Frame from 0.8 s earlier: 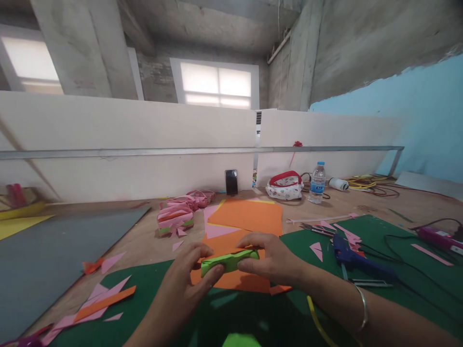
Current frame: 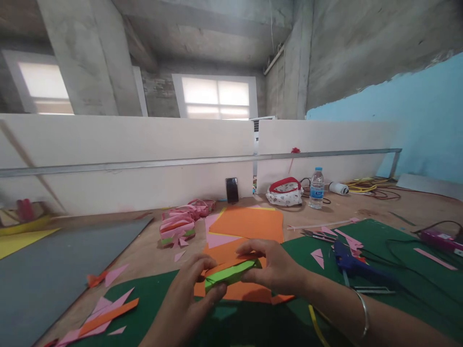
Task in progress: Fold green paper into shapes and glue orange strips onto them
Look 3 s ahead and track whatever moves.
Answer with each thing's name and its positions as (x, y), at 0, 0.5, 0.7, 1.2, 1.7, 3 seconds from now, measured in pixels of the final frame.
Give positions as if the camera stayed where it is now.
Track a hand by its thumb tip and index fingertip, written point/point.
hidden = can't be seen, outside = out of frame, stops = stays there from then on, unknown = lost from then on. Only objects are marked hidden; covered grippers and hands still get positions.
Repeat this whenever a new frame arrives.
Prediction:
folded green paper basket with orange strip: (232, 272) (225, 279) (225, 282) (225, 275) (230, 267) (183, 241)
left hand: (223, 281)/(219, 272) (226, 285)/(219, 275) (226, 288)/(220, 277) (223, 284)/(219, 268) (219, 289)/(214, 244) (250, 306)/(239, 319)
right hand: (240, 280)/(237, 256) (238, 282)/(237, 275) (239, 282)/(237, 279) (239, 269)/(238, 249) (244, 277)/(238, 247) (190, 227)/(192, 223)

